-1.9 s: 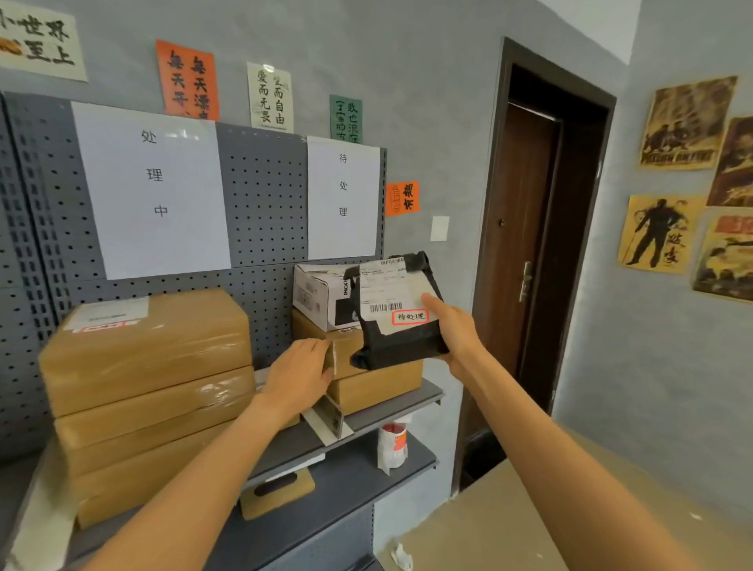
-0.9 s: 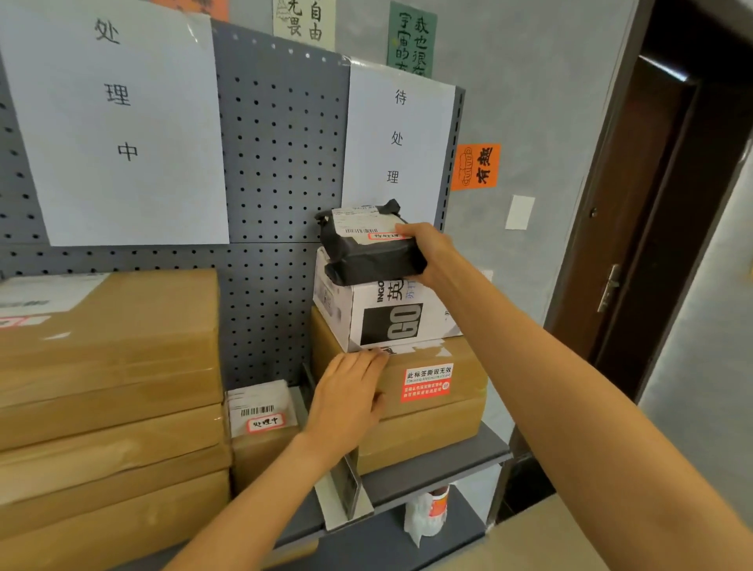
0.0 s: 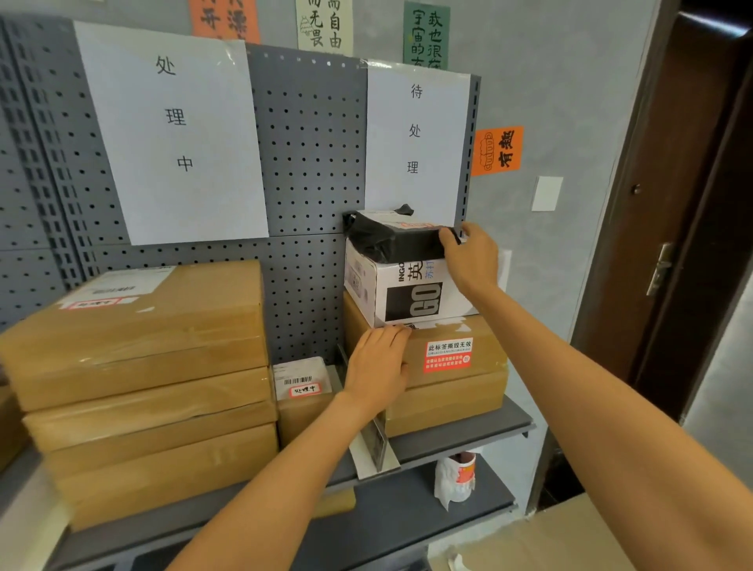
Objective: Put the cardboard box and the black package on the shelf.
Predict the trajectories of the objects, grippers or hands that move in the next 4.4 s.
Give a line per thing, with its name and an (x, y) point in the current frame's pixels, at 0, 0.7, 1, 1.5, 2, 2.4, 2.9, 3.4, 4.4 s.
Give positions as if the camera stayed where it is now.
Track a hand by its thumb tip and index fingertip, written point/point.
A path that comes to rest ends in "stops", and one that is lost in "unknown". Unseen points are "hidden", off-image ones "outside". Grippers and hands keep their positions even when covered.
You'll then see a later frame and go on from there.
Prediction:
left hand: (401, 364)/(409, 328) (244, 470)/(248, 412) outside unknown
right hand: (445, 228)/(460, 224) (377, 440)/(367, 385) (189, 566)/(177, 480) unknown

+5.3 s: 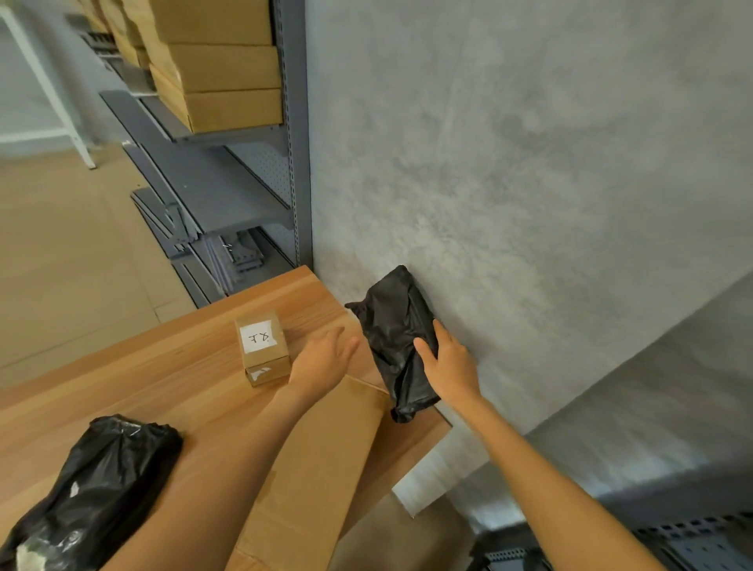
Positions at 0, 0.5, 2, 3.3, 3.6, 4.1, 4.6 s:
black package with worn white label: (399, 339) (352, 335) (369, 327) outside outside hidden hidden
left hand: (357, 337)/(342, 323) (345, 310)/(337, 312) (308, 338)/(294, 324) outside unknown
right hand: (416, 337)/(432, 317) (372, 327)/(380, 302) (401, 325)/(395, 355) outside unknown

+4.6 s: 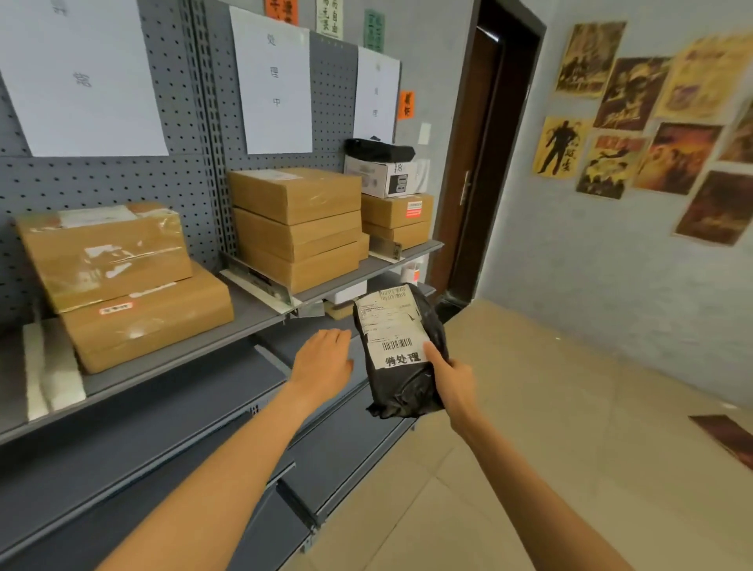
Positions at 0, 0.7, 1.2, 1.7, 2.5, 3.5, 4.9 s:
black package with worn white label: (400, 350) (451, 268) (484, 219) (484, 199) (443, 152) (419, 147) (477, 145)
left hand: (350, 353)/(347, 330) (407, 282)/(405, 264) (443, 237)/(438, 231) (442, 215)/(438, 207) (419, 221)/(416, 202) (426, 205)/(422, 189) (431, 238)/(416, 227)
right hand: (424, 344)/(422, 364) (470, 272)/(470, 285) (498, 222)/(495, 233) (496, 203)/(489, 213) (451, 151)/(446, 159) (421, 142)/(421, 147) (446, 217)/(435, 203)

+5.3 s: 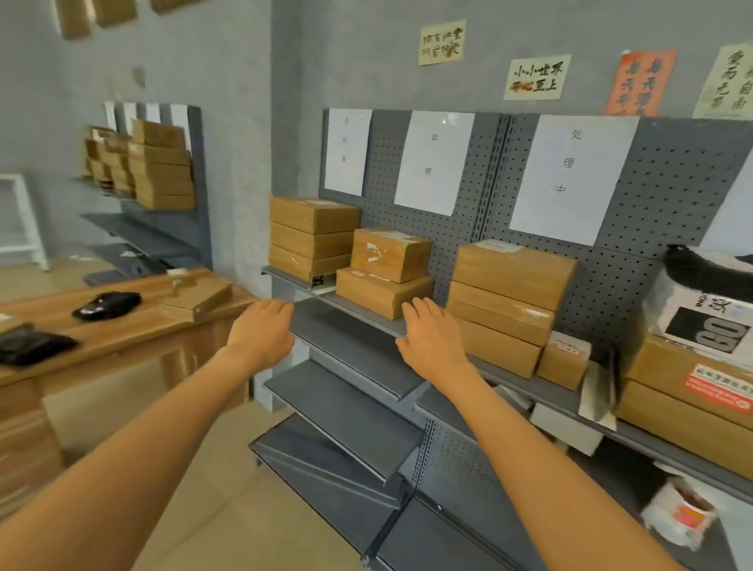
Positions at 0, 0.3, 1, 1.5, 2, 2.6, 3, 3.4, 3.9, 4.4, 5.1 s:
black package with two barcodes and red-outlined sticker: (31, 346) (31, 346) (31, 346) (31, 346) (31, 346) (31, 346) (31, 346) (31, 346) (29, 347) (10, 324) outside
left hand: (290, 327)/(289, 310) (175, 324)/(176, 306) outside outside outside outside outside outside outside outside outside
right hand: (397, 337)/(406, 312) (277, 320)/(283, 295) (94, 301)/(97, 279) (83, 276)/(84, 259) (41, 287)/(44, 273) (13, 315)/(18, 307) (4, 330)/(13, 320) outside/(9, 331) (22, 354)/(20, 345) (18, 306)/(12, 313) (10, 277)/(7, 285)

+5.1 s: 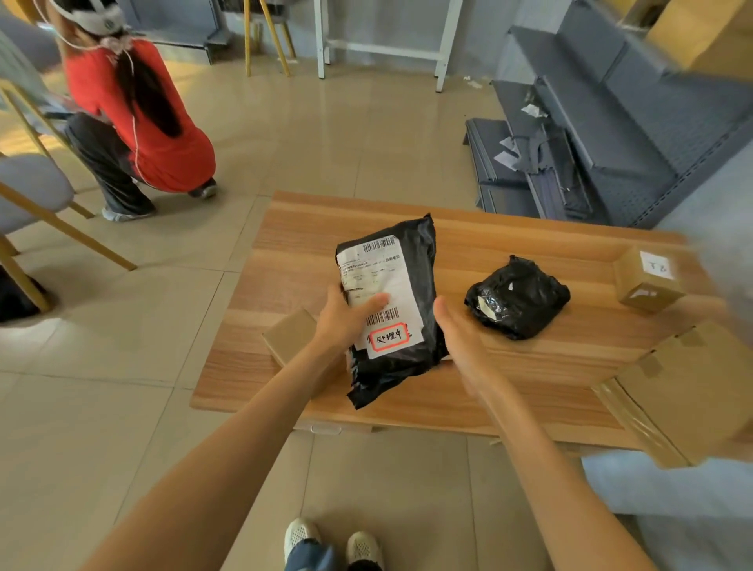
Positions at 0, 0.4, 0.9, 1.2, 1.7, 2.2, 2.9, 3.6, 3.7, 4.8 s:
black package with two barcodes and red-outlined sticker: (389, 308) (438, 294) (626, 271) outside hidden hidden hidden hidden hidden hidden
left hand: (385, 296)/(356, 288) (432, 263)/(407, 267) (520, 245)/(515, 208) (602, 228)/(614, 181) outside unknown
right hand: (431, 296)/(417, 293) (467, 291)/(464, 289) (662, 280)/(644, 287) outside unknown

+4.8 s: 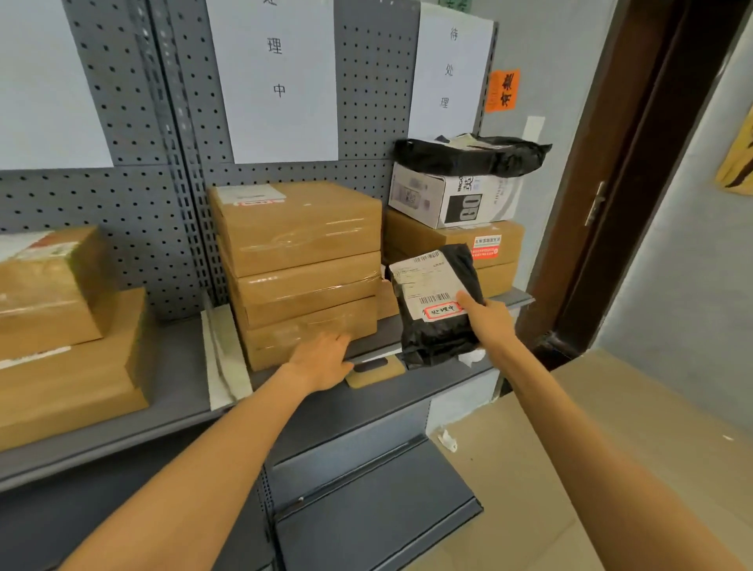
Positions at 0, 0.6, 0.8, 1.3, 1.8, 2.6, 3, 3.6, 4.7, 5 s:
black package with two barcodes and red-outlined sticker: (435, 304) (428, 275) (416, 267) (404, 264) (406, 265) (410, 286) hidden hidden hidden hidden
left hand: (352, 359)/(346, 338) (366, 389)/(364, 338) (367, 392)/(364, 339) (365, 393)/(364, 339) (369, 392)/(363, 338) (105, 510)/(78, 459) unknown
right hand: (458, 292)/(456, 305) (435, 272)/(432, 284) (423, 262)/(420, 271) (407, 265)/(407, 270) (417, 268)/(426, 272) (259, 446)/(257, 386) outside unknown

